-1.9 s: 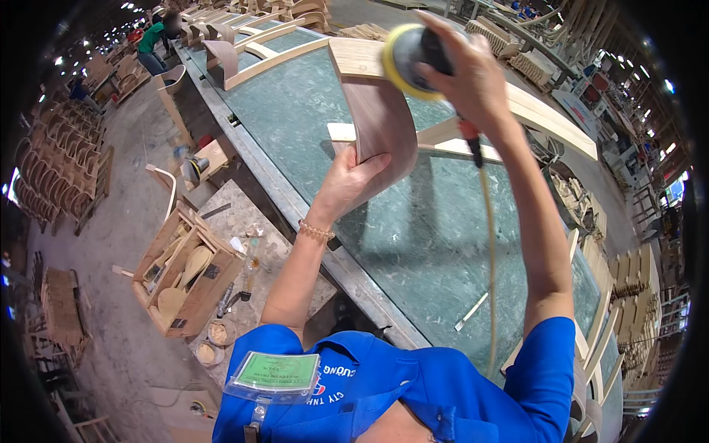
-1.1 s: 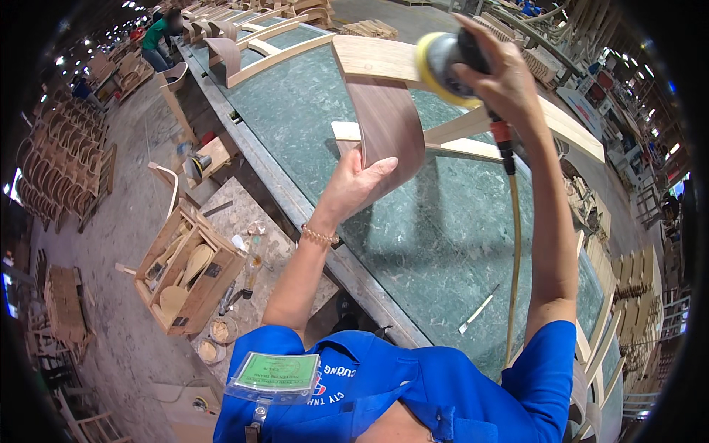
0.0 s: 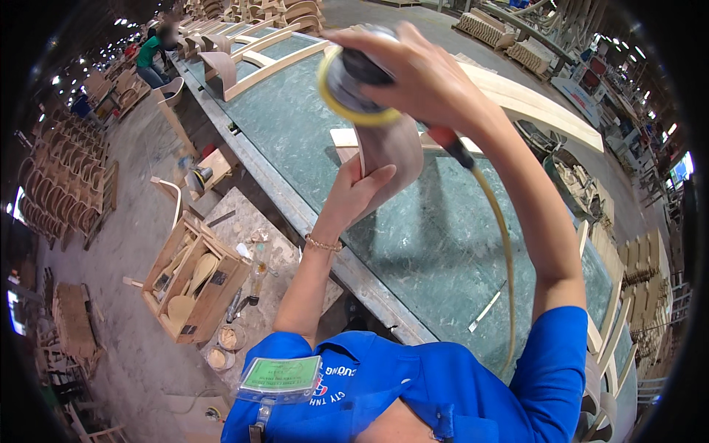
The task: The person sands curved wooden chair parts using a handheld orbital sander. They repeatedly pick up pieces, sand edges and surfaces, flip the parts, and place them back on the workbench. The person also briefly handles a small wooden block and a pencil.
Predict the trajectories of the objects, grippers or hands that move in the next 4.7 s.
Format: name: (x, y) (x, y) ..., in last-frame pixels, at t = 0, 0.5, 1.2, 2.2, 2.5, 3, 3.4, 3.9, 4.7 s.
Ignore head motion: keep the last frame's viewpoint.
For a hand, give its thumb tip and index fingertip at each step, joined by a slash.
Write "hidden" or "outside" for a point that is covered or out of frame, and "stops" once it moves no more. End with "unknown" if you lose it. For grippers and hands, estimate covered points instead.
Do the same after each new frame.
wooden chair back frame with curved backrest: (393, 144) (400, 152) (411, 151) (573, 390) outside outside (432, 412) (410, 372) (406, 368)
orbital sander with yellow pad: (360, 78) (371, 82) (546, 154) (498, 271) stops
long wooden block: hidden hidden hidden (526, 425) (526, 425) (526, 425) (526, 425) (526, 425) (471, 390)
left hand: (392, 166)/(395, 154) (401, 191)/(402, 176) (417, 203)/(419, 169) unknown
right hand: (372, 84)/(336, 37) (389, 96)/(353, 37) (549, 170)/(566, 124) (468, 305)/(443, 297) (452, 410)/(431, 394) outside outside (448, 435)/(443, 433) (446, 415)/(453, 400)

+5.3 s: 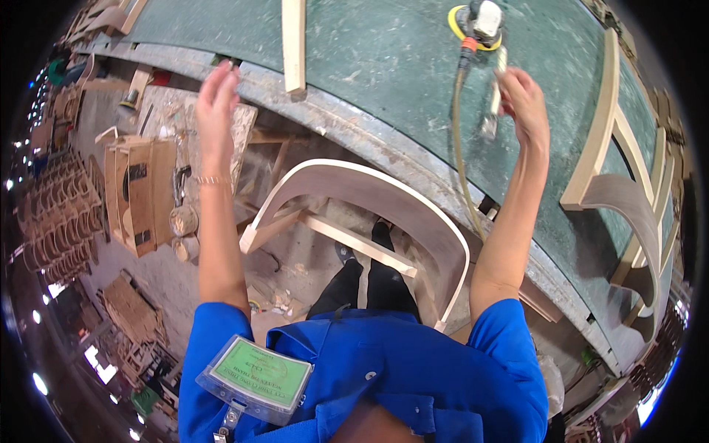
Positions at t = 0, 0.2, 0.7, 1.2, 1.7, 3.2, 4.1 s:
wooden chair back frame with curved backrest: (366, 194) (366, 194) (348, 192) (402, 214) (408, 214) (377, 190) (395, 185)
orbital sander with yellow pad: (479, 24) (470, 23) (507, 28) hidden hidden (488, 262) (457, 300)
thin chisel with taped handle: (495, 94) (351, 49) stops
left hand: (231, 76)/(228, 67) (219, 176)/(220, 166) (255, 217)/(256, 216) (247, 218)/(248, 206) (250, 207)/(255, 201) (253, 210)/(255, 205) (251, 205)/(257, 198)
right hand: (493, 67)/(491, 74) (447, 3)/outside (494, 20)/(513, 0) (513, 211)/(531, 184) (448, 307)/(449, 308) (488, 269)/(513, 239) (453, 309)/(473, 290)

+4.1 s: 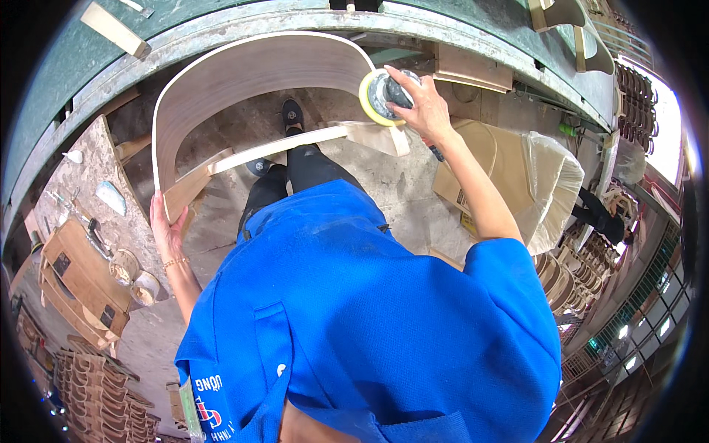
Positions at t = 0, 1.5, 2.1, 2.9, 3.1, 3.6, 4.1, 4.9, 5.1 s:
wooden chair back frame with curved backrest: (255, 72) (228, 76) stops
orbital sander with yellow pad: (388, 95) outside stops
long wooden block: (115, 30) outside (355, 55) (330, 119) (330, 117) (313, 119) (298, 121) (201, 58) (174, 107)
thin chisel with taped handle: (135, 6) (135, 6) (118, 114) (105, 180) (111, 169) (117, 166) (117, 170) stops
left hand: (155, 194)/(159, 188) (143, 4)/(142, 20) (128, 116)/(139, 107) (135, 182)/(138, 166) (142, 177)/(149, 162) (144, 175)/(152, 162) (143, 176)/(152, 163) (145, 182)/(153, 168) (145, 182)/(153, 168)
right hand: (393, 105)/(389, 69) outside (333, 54)/(330, 38) (306, 132)/(314, 94) (306, 129)/(315, 94) (297, 128)/(308, 115) (274, 144)/(288, 104) (143, 150)/(93, 88) (164, 161)/(119, 104)

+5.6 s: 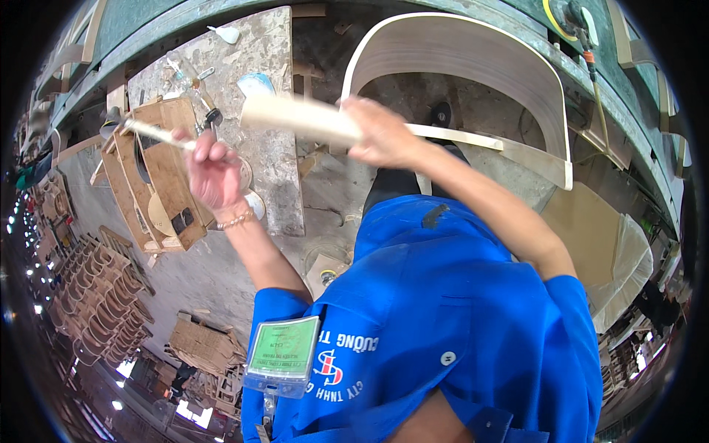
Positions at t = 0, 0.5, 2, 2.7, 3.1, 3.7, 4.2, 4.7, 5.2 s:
long wooden block: (321, 122) (530, 102) (646, 198) (646, 187) (669, 196) (668, 191) (665, 196) (663, 197) (670, 198)
thin chisel with taped handle: (161, 134) (575, 97) (600, 135) (596, 126) (596, 130) (600, 143) (595, 124) (597, 130) (597, 130)
left hand: (186, 156)/(180, 126) (445, 113)/(443, 88) (571, 145)/(573, 138) (571, 144)/(571, 136) (571, 146)/(571, 138) (571, 163)/(573, 156) (572, 142)/(571, 134) (574, 147)/(573, 138) (573, 148)/(573, 140)
right hand: (356, 143)/(345, 105) (466, 154)/(471, 104) (624, 224)/(642, 196) (623, 225)/(640, 187) (648, 196)/(664, 163) (656, 190)/(674, 158) (646, 212)/(667, 180) (644, 215)/(663, 182) (656, 204)/(672, 177)

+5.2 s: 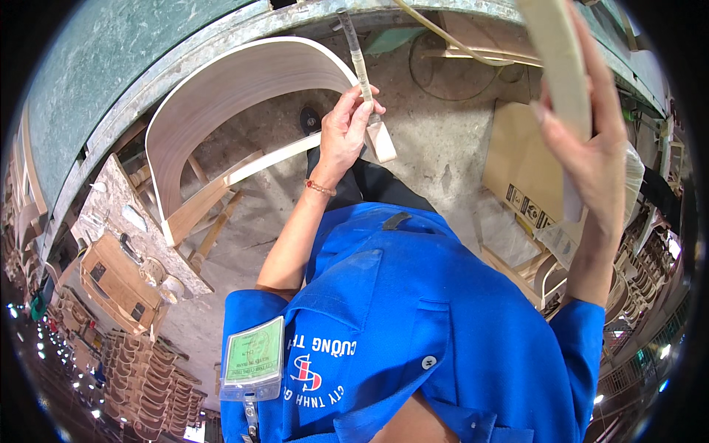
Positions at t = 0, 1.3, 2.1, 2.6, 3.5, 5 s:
wooden chair back frame with curved backrest: (233, 84) (233, 84) (250, 86) (446, 196) hidden hidden
long wooden block: (563, 78) (249, 31) (178, 4) stops
thin chisel with taped handle: (359, 64) (133, 111) (113, 89) stops
left hand: (372, 103)/(375, 89) (130, 100)/(130, 94) (168, 181)/(181, 182) (201, 223)/(214, 210) unknown
right hand: (541, 107)/(559, 27) (191, 34)/(210, 18) (347, 72)/(344, 79) (498, 338)/(494, 318) unknown

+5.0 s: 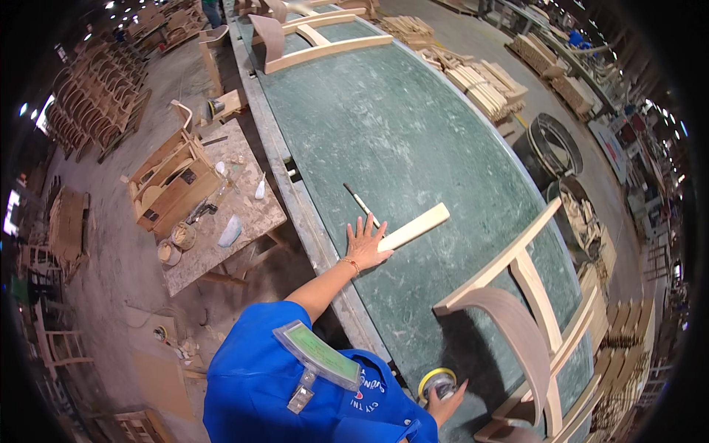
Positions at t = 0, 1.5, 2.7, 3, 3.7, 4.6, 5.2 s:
orbital sander with yellow pad: (439, 387) hidden hidden hidden (402, 258) (440, 71) (492, 55)
wooden chair back frame with curved backrest: (294, 37) (284, 34) (314, 40) (313, 43) (267, 55) (295, 65) (303, 59)
left hand: (392, 253)/(385, 222) (286, 63)/(268, 60) (336, 76)/(338, 71) (323, 79)/(331, 68) (229, 37)/(272, 42) (227, 43)/(266, 46) (243, 33)/(278, 38)
right hand: (434, 391)/(466, 382) (352, 129)/(362, 117) (354, 131)/(361, 120) (354, 129)/(362, 118) (393, 149)/(408, 140) (451, 113)/(479, 87) (504, 72)/(529, 60)

